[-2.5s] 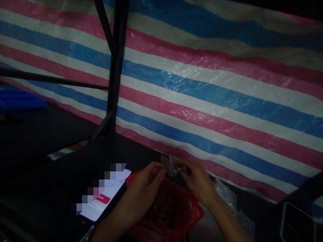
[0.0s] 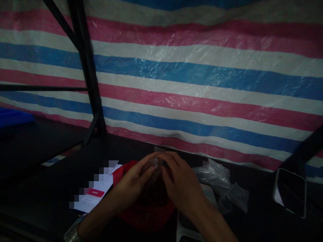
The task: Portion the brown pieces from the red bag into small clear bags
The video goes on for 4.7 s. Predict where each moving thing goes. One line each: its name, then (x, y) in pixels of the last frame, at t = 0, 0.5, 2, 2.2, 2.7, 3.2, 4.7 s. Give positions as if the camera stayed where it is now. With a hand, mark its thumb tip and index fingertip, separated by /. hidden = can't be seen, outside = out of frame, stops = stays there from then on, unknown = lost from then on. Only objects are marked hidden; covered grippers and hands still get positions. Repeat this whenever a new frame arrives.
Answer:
small clear zip bag: (154, 168) (152, 171) (207, 145) (233, 158) (229, 181) stops
small clear zip bag: (159, 149) (159, 149) (159, 149) (159, 149) (159, 149) (153, 152) (143, 155)
left hand: (157, 166)/(159, 153) (157, 181)/(160, 157) (142, 159)/(146, 154) (138, 158)/(144, 156) (136, 152)/(144, 157) (144, 156)/(151, 169) (152, 152)/(159, 158)
right hand: (163, 166)/(155, 156) (164, 167)/(157, 158) (223, 148)/(223, 147) (246, 163)/(246, 164) (237, 164)/(234, 156) (154, 152)/(156, 147) (164, 178)/(157, 177)

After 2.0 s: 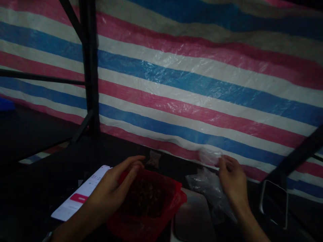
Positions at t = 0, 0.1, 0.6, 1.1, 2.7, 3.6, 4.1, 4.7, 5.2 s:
small clear zip bag: (211, 157) (232, 170) (229, 194) stops
small clear zip bag: (154, 159) (154, 159) (154, 159) (152, 157) (150, 165) (151, 184) (150, 179) (156, 184) (156, 178)
left hand: (141, 164)/(144, 159) (138, 163)/(142, 161) (137, 157)/(143, 162) (144, 162)/(150, 176) (152, 158)/(157, 164) (147, 194)/(156, 172) (143, 199)/(154, 171) (147, 199)/(158, 170) (152, 186)/(161, 168)
right hand: (220, 158)/(219, 157) (239, 175)/(239, 175) (232, 174)/(228, 166) (150, 157)/(152, 151) (162, 186)/(155, 185) (164, 176)/(154, 174) (164, 174)/(153, 173) (165, 179)/(152, 175) (165, 177)/(154, 167)

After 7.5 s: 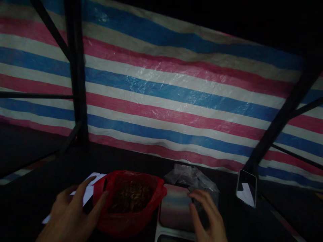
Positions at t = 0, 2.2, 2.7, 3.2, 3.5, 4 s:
right hand: (190, 201)/(186, 193) (158, 191)/(144, 180) (160, 209)/(148, 183) (155, 203)/(149, 189) (146, 199)/(139, 179) (146, 216)/(142, 182)

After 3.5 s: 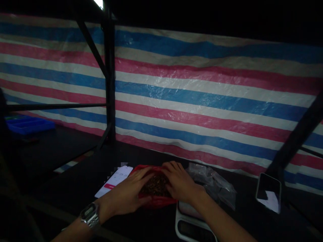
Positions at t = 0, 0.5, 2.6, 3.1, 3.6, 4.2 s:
small clear zip bag: (220, 182) (220, 182) (187, 203) (153, 163) (136, 158) (146, 166)
left hand: (148, 198)/(157, 174) (146, 211)/(156, 173) (184, 236)/(186, 194) (158, 164)/(157, 154) (141, 153)/(141, 152) (151, 163)/(150, 161)
right hand: (166, 190)/(159, 173) (166, 205)/(161, 176) unknown

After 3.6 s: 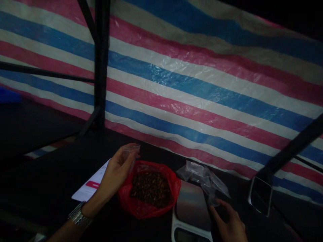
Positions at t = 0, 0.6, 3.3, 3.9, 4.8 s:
small clear zip bag: (131, 154) (141, 163) (141, 155) stops
small clear plastic scoop cup: (214, 201) hidden (166, 182) stops
left hand: (138, 148)/(137, 145) (148, 160)/(145, 156) (148, 158)/(141, 143) (148, 157)/(139, 141) (147, 157)/(140, 144)
right hand: (211, 204)/(213, 200) (170, 185)/(164, 181) outside unknown

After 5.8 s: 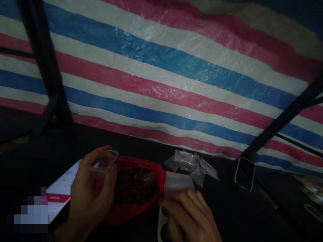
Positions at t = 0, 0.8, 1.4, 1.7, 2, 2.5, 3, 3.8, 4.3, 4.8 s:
small clear zip bag: (103, 163) (107, 170) (129, 166) (143, 168) (140, 167) (110, 178) (105, 178) (125, 177) (131, 177) (110, 183)
small clear plastic scoop cup: (149, 178) (135, 171) (145, 162) (147, 163) (145, 161) (149, 171) (140, 180) (134, 170) (134, 174) (140, 170)
left hand: (113, 160)/(107, 145) (110, 164)/(118, 163) (128, 167)/(130, 157) (140, 174)/(143, 159) (138, 170)/(138, 156) (113, 179)/(113, 175) (115, 184)/(115, 169) (128, 174)/(130, 168) (136, 180)/(136, 167) (120, 178)/(112, 173)
right hand: (164, 199)/(151, 191) (137, 183)/(132, 176) (145, 167)/(141, 160) (156, 165)/(140, 157) (157, 162)/(140, 154) (153, 173)/(147, 174) (142, 187)/(133, 182) (139, 177)/(128, 164) (152, 178)/(123, 168) (148, 171)/(139, 167)

